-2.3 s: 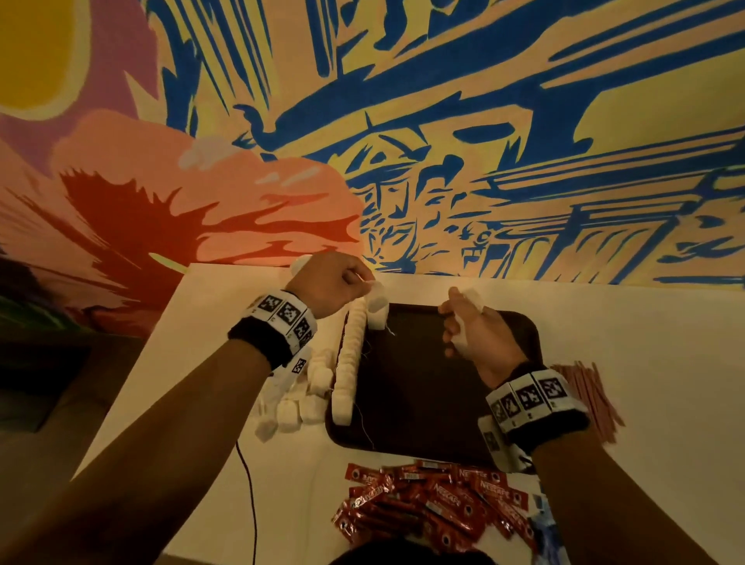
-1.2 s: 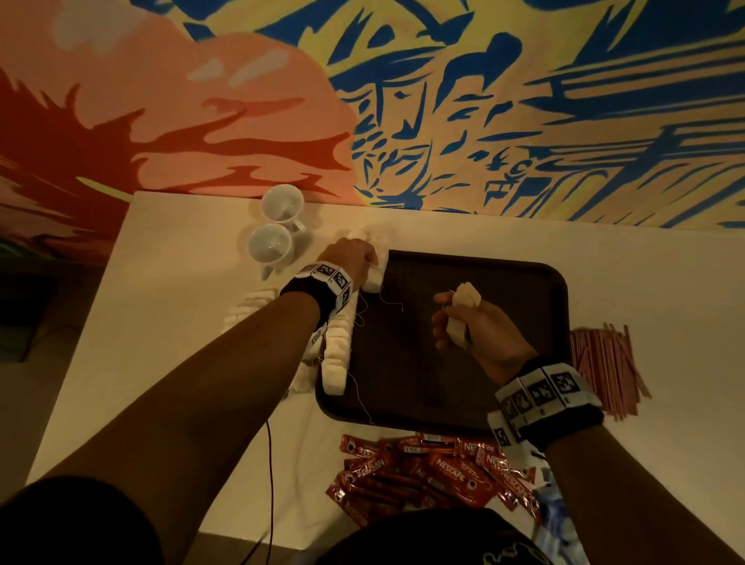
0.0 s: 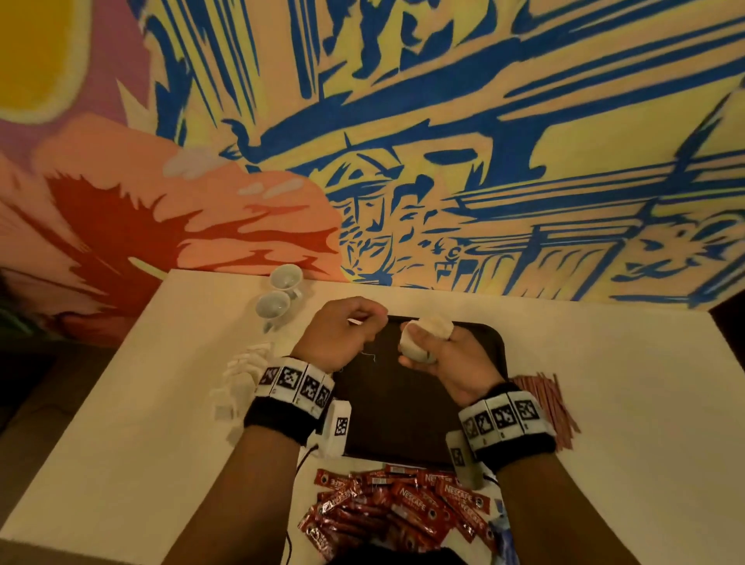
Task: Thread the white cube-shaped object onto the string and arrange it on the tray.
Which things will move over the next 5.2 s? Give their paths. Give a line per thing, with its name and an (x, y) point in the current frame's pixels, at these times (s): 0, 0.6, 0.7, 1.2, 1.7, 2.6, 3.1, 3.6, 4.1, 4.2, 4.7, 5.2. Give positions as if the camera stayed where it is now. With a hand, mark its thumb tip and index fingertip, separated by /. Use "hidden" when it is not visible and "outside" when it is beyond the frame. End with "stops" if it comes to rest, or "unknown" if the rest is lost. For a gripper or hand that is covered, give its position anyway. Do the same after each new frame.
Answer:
small bunch of white tea bags: (424, 338) (451, 368) (452, 374) (441, 392) (454, 398) (383, 312) (368, 302) (374, 315) (394, 314) (401, 324) (422, 347) (454, 366)
white tea bag: hidden (413, 391) (416, 397) (406, 422) (329, 384) (346, 319) (353, 325) (354, 325) hidden hidden hidden hidden
left hand: (384, 316)/(386, 315) (413, 390)/(403, 380) (420, 402)/(417, 391) (417, 425)/(417, 423) (345, 387)/(347, 394) (343, 320)/(343, 321) (349, 329)/(352, 327) (348, 326)/(356, 322) (342, 287)/(345, 281) (341, 287)/(344, 280) (398, 363)/(403, 341) (422, 408)/(414, 425)
right hand: (410, 325)/(404, 326) (414, 365)/(413, 366) (413, 371)/(412, 370) (401, 400)/(402, 401) (440, 367)/(416, 395) (379, 304)/(367, 302) (366, 289)/(356, 299) (371, 302)/(362, 310) (386, 307)/(378, 303) (395, 310)/(386, 309) (406, 346)/(399, 350) (418, 373)/(428, 380)

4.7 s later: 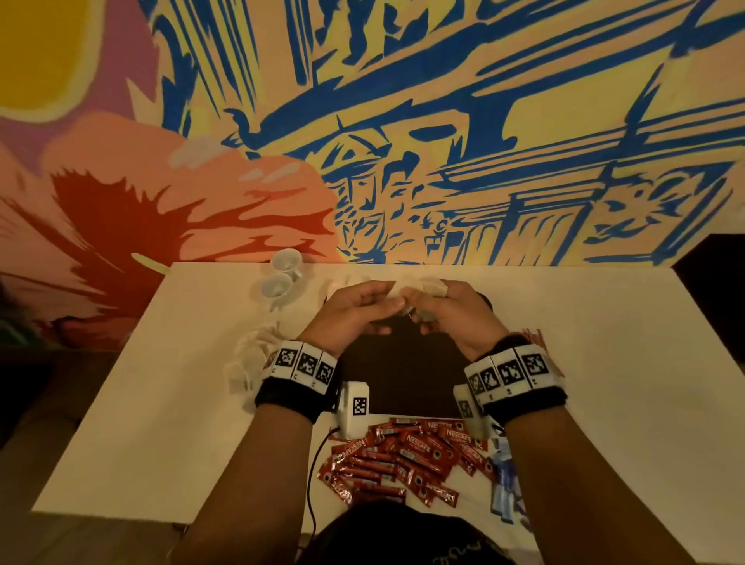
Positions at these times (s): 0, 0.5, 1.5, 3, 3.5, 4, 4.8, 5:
small bunch of white tea bags: (419, 289) (447, 299) (425, 301) (389, 301) (394, 288) (406, 292) (447, 313) (443, 310)
white tea bag: hidden (421, 327) (303, 255) (354, 298) hidden hidden hidden hidden
white tea bag: hidden hidden hidden hidden hidden (390, 300) (417, 343) (414, 346)
left hand: (400, 302)/(403, 286) (423, 336)/(418, 351) (316, 256)/(313, 259) (344, 300)/(348, 288) (358, 258)/(351, 256) (380, 281)/(380, 280) (414, 337)/(409, 340) (418, 343)/(409, 358)
right hand: (406, 289)/(400, 293) (418, 305)/(426, 315) (420, 295)/(405, 292) (388, 289)/(372, 296) (394, 279)/(383, 280) (397, 288)/(394, 286) (412, 316)/(413, 322) (410, 316)/(411, 320)

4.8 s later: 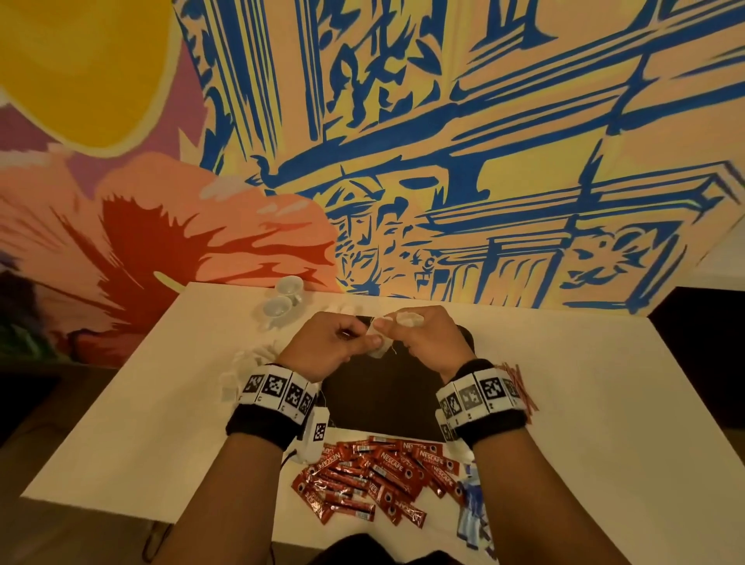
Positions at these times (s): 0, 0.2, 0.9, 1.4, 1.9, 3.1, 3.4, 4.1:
small bunch of white tea bags: (409, 319) (405, 316) (393, 323) (387, 324) (382, 322) (359, 333) (355, 334) (335, 340)
white tea bag: (380, 339) (375, 340) (281, 312) (298, 320) (324, 325) (338, 337) (335, 335) hidden
left hand: (379, 337)/(376, 341) (382, 342)/(373, 353) (298, 315)/(291, 315) (302, 322)/(302, 322) (325, 322)/(325, 327) (334, 332)/(341, 328) (342, 317)/(343, 318) (334, 335)/(336, 337)
right hand: (379, 319)/(380, 326) (377, 319)/(378, 324) (384, 326)/(376, 314) (376, 314)/(368, 315) (369, 325)/(359, 316) (362, 339)/(364, 328) (357, 339)/(358, 329) (356, 340)/(352, 338)

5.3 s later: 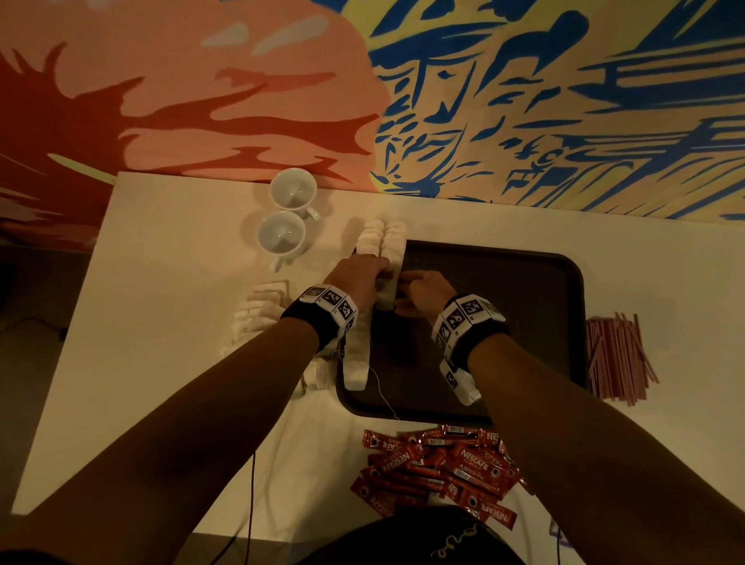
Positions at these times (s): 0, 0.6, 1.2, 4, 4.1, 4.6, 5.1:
large bunch of white tea bags: hidden hidden hidden hidden (317, 487) outside (673, 509)
left hand: (376, 286)/(391, 269) (390, 301)/(390, 290) (329, 291)/(334, 285) unknown
right hand: (403, 294)/(396, 283) (403, 266)/(392, 243) (441, 302)/(430, 292) unknown

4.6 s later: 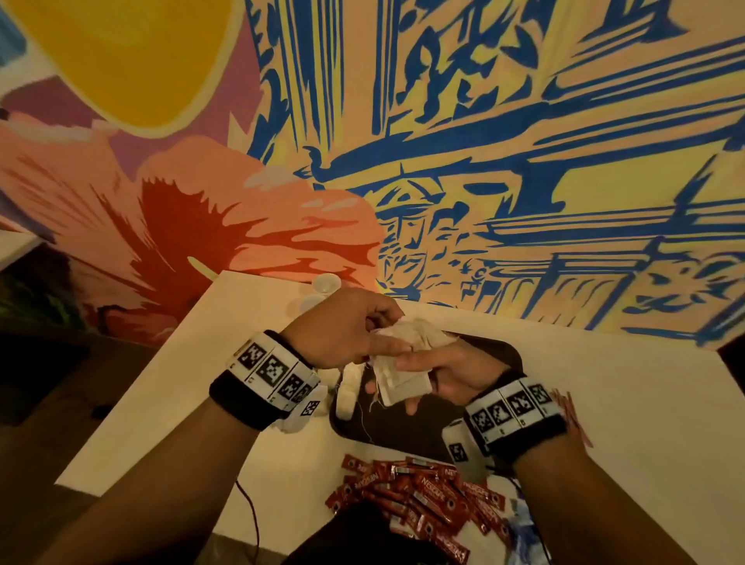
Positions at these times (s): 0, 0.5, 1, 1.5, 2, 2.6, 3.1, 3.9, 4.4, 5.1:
large bunch of white tea bags: (406, 360) (452, 327) (492, 335) (503, 357) (509, 371) (513, 395) (482, 377) (407, 389) (408, 395) (433, 375)
flat white tea bag: hidden hidden (430, 316) (476, 357) (488, 382) (483, 420) (428, 383) (345, 360) (364, 364) (393, 350)
left hand: (408, 347)/(403, 332) (417, 321)/(411, 298) (406, 306)/(407, 316) (451, 338)/(453, 353) (462, 357)/(469, 363) (444, 344)/(442, 328) (428, 386)/(431, 377) (347, 377)/(351, 366) (359, 386)/(362, 371) (394, 347)/(398, 337)
right hand: (390, 357)/(367, 337) (430, 327)/(422, 307) (477, 319)/(459, 313) (479, 338)/(467, 330) (483, 369)/(478, 345) (477, 406)/(473, 377) (474, 345)/(461, 353) (375, 371)/(381, 379) (382, 381)/(386, 388) (407, 364)/(413, 371)

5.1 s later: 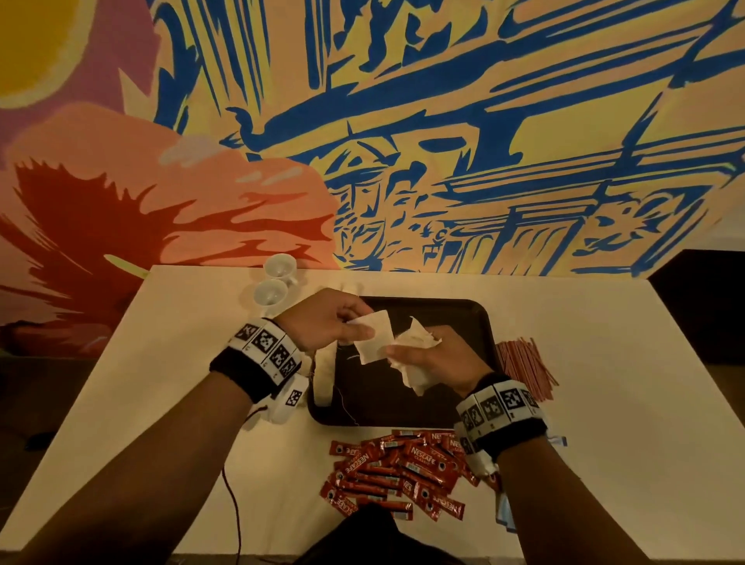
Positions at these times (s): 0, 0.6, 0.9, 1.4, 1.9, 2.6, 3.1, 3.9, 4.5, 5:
large bunch of white tea bags: (416, 354) (447, 331) (448, 324) (440, 320) (429, 305) (418, 323) (423, 352) (451, 333) (511, 308) (468, 329)
flat white tea bag: (372, 337) (370, 265) (371, 287) (372, 292) (370, 294) (370, 294) (370, 294) hidden hidden hidden
flat white tea bag: hidden hidden hidden hidden hidden hidden (390, 348) (416, 335) (441, 324) (431, 320)
left hand: (372, 332)/(374, 320) (368, 264)/(364, 259) (371, 284)/(369, 281) (372, 284)/(370, 284) (370, 268)/(371, 267) (393, 325)/(391, 319) (377, 358)/(369, 344) (429, 338)/(419, 326) (451, 323)/(442, 314) (434, 315)/(432, 322)
right hand: (388, 348)/(394, 353) (431, 313)/(426, 329) (435, 311)/(432, 322) (429, 308)/(427, 313) (419, 297)/(412, 307) (401, 319)/(397, 312) (422, 334)/(396, 334) (427, 323)/(423, 311) (500, 292)/(505, 288) (461, 298)/(439, 303)

